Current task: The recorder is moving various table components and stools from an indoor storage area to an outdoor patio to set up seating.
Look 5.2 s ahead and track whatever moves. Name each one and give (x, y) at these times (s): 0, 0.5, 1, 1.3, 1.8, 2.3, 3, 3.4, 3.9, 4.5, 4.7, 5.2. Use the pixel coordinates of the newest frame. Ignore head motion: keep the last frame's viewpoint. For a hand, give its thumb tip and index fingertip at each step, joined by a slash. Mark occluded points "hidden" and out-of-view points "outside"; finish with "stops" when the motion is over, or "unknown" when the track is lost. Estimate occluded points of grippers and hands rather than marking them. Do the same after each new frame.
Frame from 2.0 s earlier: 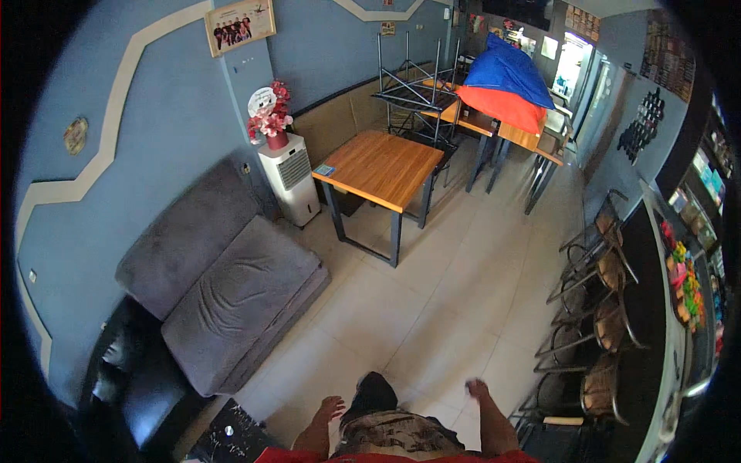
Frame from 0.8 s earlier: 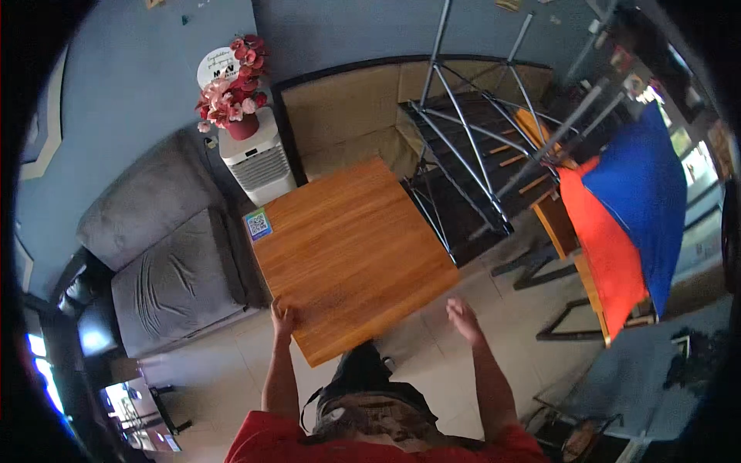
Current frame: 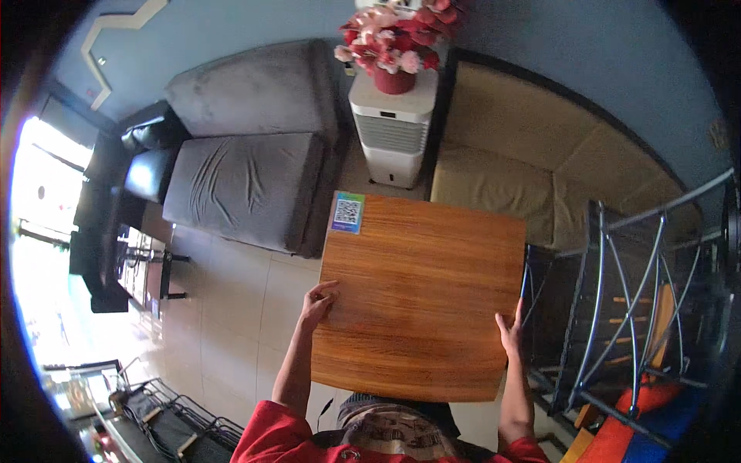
square wooden table with QR sticker: (421, 297) (407, 311) (351, 406) (294, 438) (214, 455) (161, 431) (115, 399) (99, 372) (90, 355) (88, 345) stops
left hand: (338, 294)/(338, 284) (321, 302)/(319, 291) (287, 390)/(283, 382) (266, 432)/(261, 425) outside (200, 455)/(200, 455) (143, 418)/(143, 417) (126, 397)/(126, 397) (113, 379)/(114, 380) (109, 375)/(110, 376) (108, 373)/(110, 374) (108, 369)/(109, 370)

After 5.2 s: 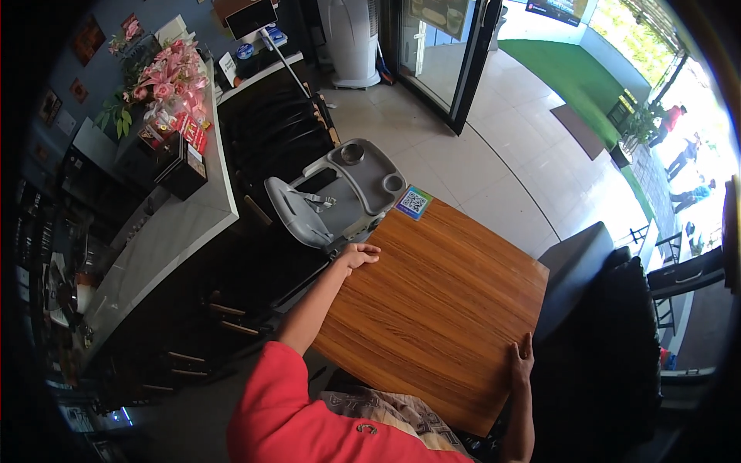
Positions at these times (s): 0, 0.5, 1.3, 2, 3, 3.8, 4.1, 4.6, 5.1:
square wooden table with QR sticker: (440, 309) (448, 288) (485, 245) (504, 211) (549, 143) (568, 85) (570, 76) (575, 65) (584, 69)
left hand: (378, 258)/(379, 251) (384, 237)/(386, 231) (425, 195)/(424, 190) (455, 166)/(456, 163) (504, 107)/(503, 106) (539, 62)/(537, 62) (544, 55)/(542, 55) (552, 45)/(551, 45) (566, 48)/(565, 48)
right hand: (515, 345)/(529, 333) (519, 329)/(533, 319) (548, 286)/(559, 280) (566, 251)/(573, 246) (588, 174)/(594, 177) (597, 113)/(602, 114) (598, 98)/(602, 99) (597, 83)/(600, 86) unknown

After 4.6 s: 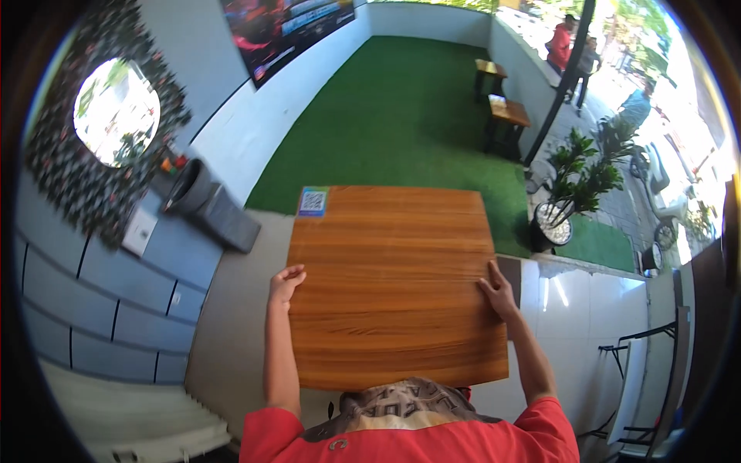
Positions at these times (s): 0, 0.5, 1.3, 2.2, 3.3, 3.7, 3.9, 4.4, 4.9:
square wooden table with QR sticker: (396, 284) (417, 176) (437, 95) (448, 70) (457, 77) stops
left hand: (306, 274)/(304, 268) (348, 163)/(345, 161) (389, 84)/(388, 84) (411, 65)/(409, 66) (425, 75)/(424, 76) (416, 68)/(416, 71) (395, 62)/(395, 64) (444, 59)/(447, 59) (457, 67)/(457, 68)

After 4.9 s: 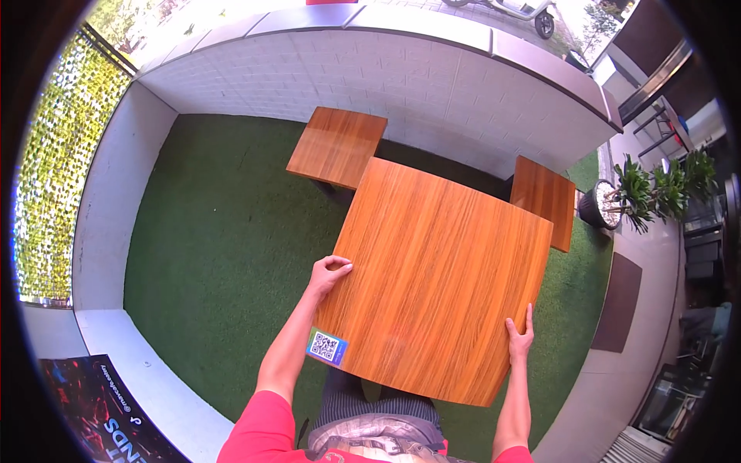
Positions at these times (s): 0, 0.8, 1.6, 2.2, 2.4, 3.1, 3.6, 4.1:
square wooden table with QR sticker: (433, 279) (426, 237) (435, 191) (444, 166) (445, 164) (447, 160) (445, 162) (444, 154)
left hand: (351, 267)/(348, 265) (344, 221)/(343, 218) (361, 177)/(359, 175) (364, 155)/(360, 154) (365, 154)/(361, 154) (367, 148)/(365, 144) (371, 139)/(368, 135) (373, 127)/(370, 124)
right hand: (509, 322)/(530, 306) (520, 276)/(541, 257) (526, 225)/(542, 209) (527, 204)/(541, 190) (526, 204)/(540, 189) (525, 194)/(539, 180) (525, 183)/(539, 173) (524, 175)/(539, 167)

